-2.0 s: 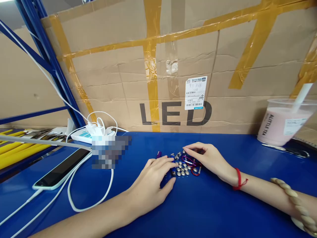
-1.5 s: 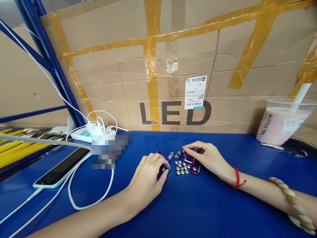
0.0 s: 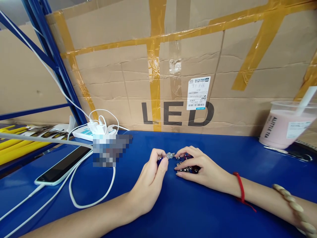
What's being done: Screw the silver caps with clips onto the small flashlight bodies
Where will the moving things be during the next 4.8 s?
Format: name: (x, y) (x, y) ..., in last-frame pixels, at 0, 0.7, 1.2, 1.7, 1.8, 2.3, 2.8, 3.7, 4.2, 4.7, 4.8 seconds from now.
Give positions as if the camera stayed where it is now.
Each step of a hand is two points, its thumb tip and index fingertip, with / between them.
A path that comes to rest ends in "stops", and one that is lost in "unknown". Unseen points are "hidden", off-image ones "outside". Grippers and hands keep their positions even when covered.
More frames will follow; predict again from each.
blue mini flashlight body: (165, 157) (164, 158) (165, 158) (166, 158) (166, 159) (166, 159) (166, 159) (166, 161) (166, 161) (167, 164) (167, 164)
left hand: (166, 155)/(168, 163) (167, 156)/(168, 163) (167, 156)/(168, 164) (168, 156)/(169, 163) (168, 156)/(169, 163) (168, 157)/(170, 163) (169, 157)/(170, 163) (170, 159)/(170, 164) (169, 158)/(171, 161) (173, 163)/(173, 162) (173, 163)/(172, 162)
right hand: (178, 176)/(174, 172) (189, 150)/(185, 145) (192, 150)/(185, 146) (192, 150)/(184, 146) (193, 150)/(184, 146) (188, 151)/(183, 151) (185, 152)/(182, 152) (186, 153)/(182, 150) (178, 173)/(176, 171) (178, 173)/(179, 172) (178, 173)/(179, 172)

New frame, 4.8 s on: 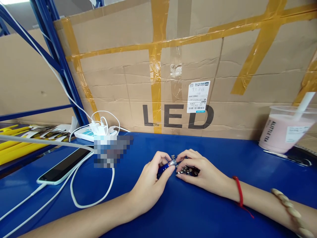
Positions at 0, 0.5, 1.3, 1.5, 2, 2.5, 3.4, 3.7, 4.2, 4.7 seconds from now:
blue mini flashlight body: (166, 166) (173, 171) (174, 172) (174, 172) (175, 174) (176, 175) (170, 164) stops
silver button battery: hidden (182, 162) (179, 169) (179, 169) (180, 172) (181, 173) hidden hidden hidden hidden
left hand: (173, 164)/(172, 164) (178, 169)/(175, 177) (179, 171)/(178, 179) (179, 171)/(179, 177) (180, 173)/(180, 178) (181, 175)/(181, 180) (175, 164)/(171, 168) stops
right hand: (177, 175)/(178, 174) (185, 162)/(179, 161) (184, 171)/(181, 172) (183, 173)/(181, 172) (183, 174)/(179, 175) (183, 173)/(181, 177) (180, 171)/(177, 170) (180, 172)/(176, 169) (178, 173)/(177, 170) (179, 173)/(178, 174)

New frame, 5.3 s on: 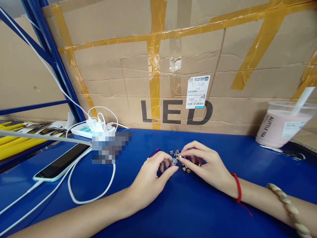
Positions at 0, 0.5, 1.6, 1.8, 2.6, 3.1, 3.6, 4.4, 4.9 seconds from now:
blue mini flashlight body: (171, 164) (173, 167) (169, 175) (170, 176) (170, 179) (170, 180) (172, 169) (170, 164) (170, 165)
silver button battery: (179, 157) (179, 163) (170, 160) (170, 161) hidden hidden hidden hidden hidden
left hand: (175, 165)/(173, 166) (177, 169)/(175, 170) (175, 162)/(171, 169) (174, 162)/(170, 170) (174, 164)/(171, 172) (175, 166)/(172, 174) (177, 168)/(174, 169) stops
right hand: (181, 159)/(179, 159) (183, 163)/(180, 162) (178, 168)/(170, 164) (178, 167)/(170, 164) (176, 168)/(173, 168) (176, 168)/(174, 169) (186, 153)/(181, 152) (178, 170)/(169, 151) (176, 179)/(167, 157)

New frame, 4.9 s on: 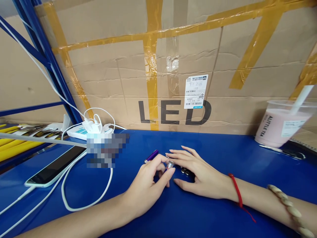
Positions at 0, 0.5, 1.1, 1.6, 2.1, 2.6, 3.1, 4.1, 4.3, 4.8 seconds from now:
blue mini flashlight body: (168, 168) (169, 171) (169, 172) (170, 173) (166, 174) (169, 172) (172, 182) (169, 174) (168, 171) (169, 173)
silver cap with clip: hidden hidden hidden hidden (179, 158) (181, 170) (184, 185) (179, 174) (177, 169) (177, 173)
left hand: (174, 168)/(171, 172) (174, 170)/(173, 172) (175, 171)/(173, 176) (176, 172)/(173, 177) (175, 168)/(174, 174) (174, 172)/(177, 174) (178, 184)/(179, 190) (172, 175)/(180, 175) (171, 171)/(177, 172) (171, 173)/(176, 178)
right hand: (175, 182)/(165, 159) (178, 169)/(173, 169) (177, 175)/(173, 171) (176, 185)/(182, 182) (181, 156)/(177, 157) (179, 168)/(182, 172) (180, 190)/(187, 186) (174, 177)/(185, 182) (176, 171)/(180, 175) (177, 174)/(178, 175)

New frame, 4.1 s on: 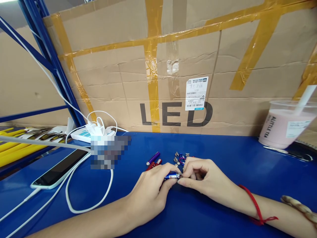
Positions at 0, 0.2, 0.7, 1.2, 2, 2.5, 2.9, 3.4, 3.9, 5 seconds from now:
silver cap with clip: (181, 176) (178, 172) (179, 175) (180, 180) (181, 183) (180, 180) (180, 179) (181, 179) (181, 179) (180, 174)
left hand: (174, 177)/(182, 178) (172, 173)/(178, 174) (172, 175)/(178, 181) (174, 181)/(179, 183) (174, 184)/(177, 185) (175, 182)/(181, 181) (175, 182)/(180, 182) (175, 182)/(182, 181) (176, 182)/(181, 181) (173, 175)/(177, 182)
right hand: (176, 180)/(187, 184) (177, 173)/(182, 177) (179, 176)/(180, 177) (180, 178)/(181, 183) (178, 180)/(186, 186) (177, 178)/(185, 184) (177, 177)/(185, 183) (176, 180)/(184, 183) (178, 181)/(185, 182) (180, 178)/(176, 173)

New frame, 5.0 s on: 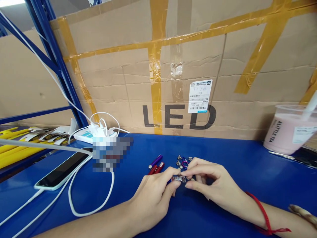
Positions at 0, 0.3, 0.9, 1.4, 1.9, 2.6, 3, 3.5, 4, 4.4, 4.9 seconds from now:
blue mini flashlight body: (176, 178) (178, 182) (178, 189) (176, 191) (175, 187) (177, 187) (177, 187) (177, 187) (178, 185) (180, 191) (180, 190)
silver cap with clip: (184, 180) (184, 183) (187, 190) (185, 193) (185, 187) (186, 188) (186, 187) (186, 187) (186, 184) (187, 192) (185, 189)
left hand: (177, 180)/(180, 188) (176, 180)/(177, 195) (179, 189)/(179, 194) (179, 192)/(176, 196) (180, 188)/(186, 186) (181, 190)/(183, 190) (182, 190)/(187, 187) (182, 189)/(187, 186) (179, 186)/(185, 187) (181, 191)/(185, 200) (178, 187)/(183, 195)
right hand: (184, 183)/(180, 178) (184, 181)/(183, 184) (183, 191)/(188, 192) (181, 194)/(185, 194) (181, 187)/(187, 190) (183, 185)/(189, 190) (182, 186)/(190, 190) (182, 188)/(189, 190) (182, 188)/(188, 187) (182, 195)/(189, 194) (178, 191)/(188, 195)

